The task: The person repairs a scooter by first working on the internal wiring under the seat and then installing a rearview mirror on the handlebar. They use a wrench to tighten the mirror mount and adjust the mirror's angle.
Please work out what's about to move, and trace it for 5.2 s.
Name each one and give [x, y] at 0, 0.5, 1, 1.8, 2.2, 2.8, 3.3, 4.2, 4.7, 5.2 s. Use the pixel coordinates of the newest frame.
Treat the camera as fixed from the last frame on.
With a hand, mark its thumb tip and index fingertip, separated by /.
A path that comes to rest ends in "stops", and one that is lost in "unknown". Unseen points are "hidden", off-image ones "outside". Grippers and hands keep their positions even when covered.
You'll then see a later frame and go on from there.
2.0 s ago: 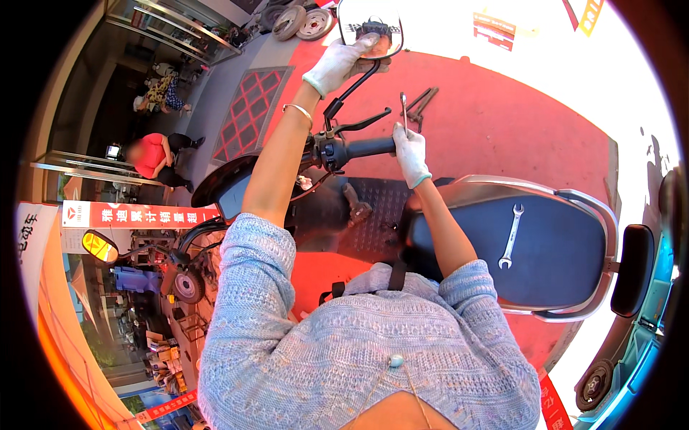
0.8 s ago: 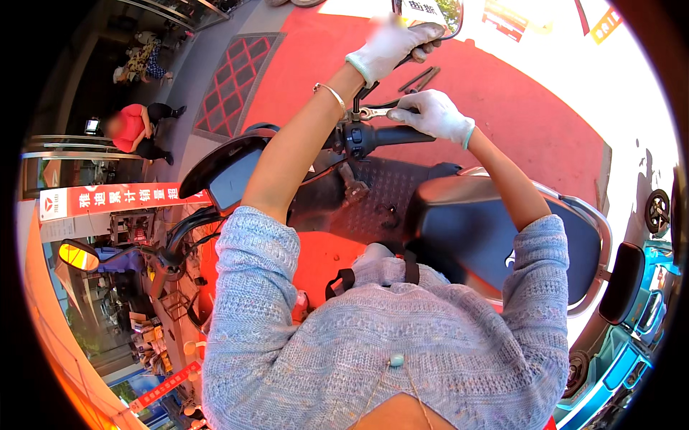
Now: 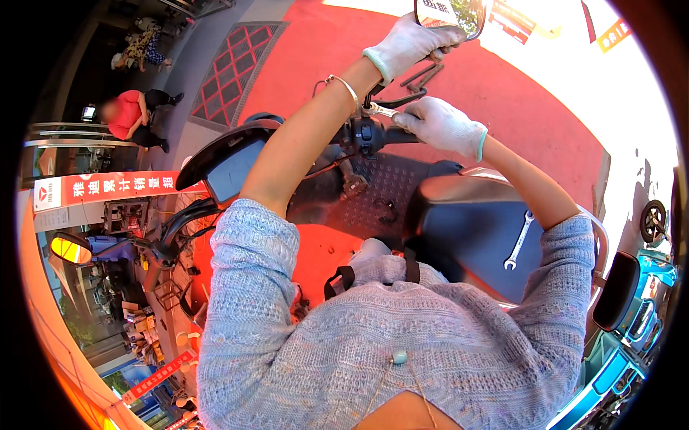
black rearview mirror with stem: [450, 18] [453, 18] [457, 18] [449, 11] [451, 15] [456, 6] [456, 10] [457, 16] [457, 12] [462, 3]
silver open-end wrench: [401, 117] [412, 137] [355, 150] [433, 111] [402, 106] [398, 109] [395, 118] [397, 107] [398, 108] [406, 110]
left hand: [461, 39]/[457, 33] [466, 33]/[461, 26] [471, 30]/[465, 27] [462, 33]/[459, 35] [462, 34]/[459, 40] [472, 42]/[462, 36] [476, 42]/[464, 38] [472, 42]/[462, 46] [472, 43]/[460, 49] [455, 46]/[439, 52]
right hand: [395, 117]/[413, 129] [391, 124]/[402, 148] [350, 124]/[350, 134] [428, 107]/[437, 127] [396, 105]/[415, 122] [392, 104]/[401, 109] [388, 117]/[416, 131] [395, 112]/[408, 111] [396, 110]/[405, 110] [416, 112]/[414, 98]

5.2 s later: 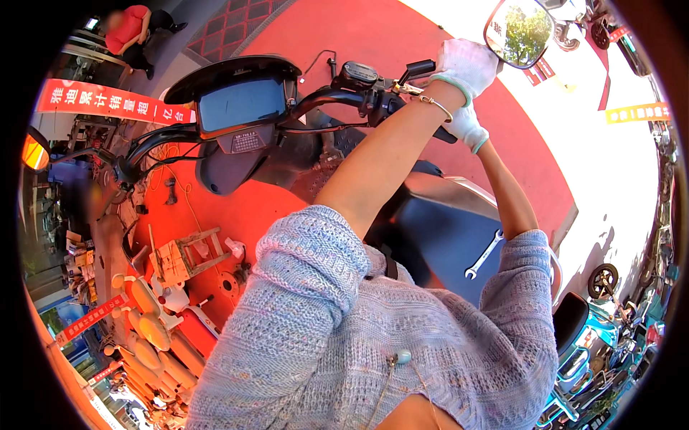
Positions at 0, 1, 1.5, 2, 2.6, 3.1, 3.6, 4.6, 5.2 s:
black rearview mirror with stem: [518, 33] [536, 43] [526, 36] [522, 35] [522, 32] [530, 38] [525, 33] [513, 38] [462, 54]
silver open-end wrench: [425, 101] [439, 111] [436, 102] [415, 100] [419, 95] [433, 100] [435, 95] [462, 92] [517, 179]
left hand: [495, 64]/[477, 63] [512, 75]/[496, 78] [494, 72]/[483, 75] [498, 72]/[478, 77] [496, 68]/[479, 70] [506, 72]/[487, 75] [505, 70]/[483, 72] [431, 53]/[429, 65] [437, 50]/[421, 66]
right hand: [430, 107]/[433, 93] [447, 129]/[455, 132] [448, 106]/[447, 87] [432, 99]/[428, 81] [425, 111]/[420, 89] [437, 118]/[441, 98] [441, 119]/[442, 96] [457, 99]/[474, 115] [509, 179]/[497, 196]

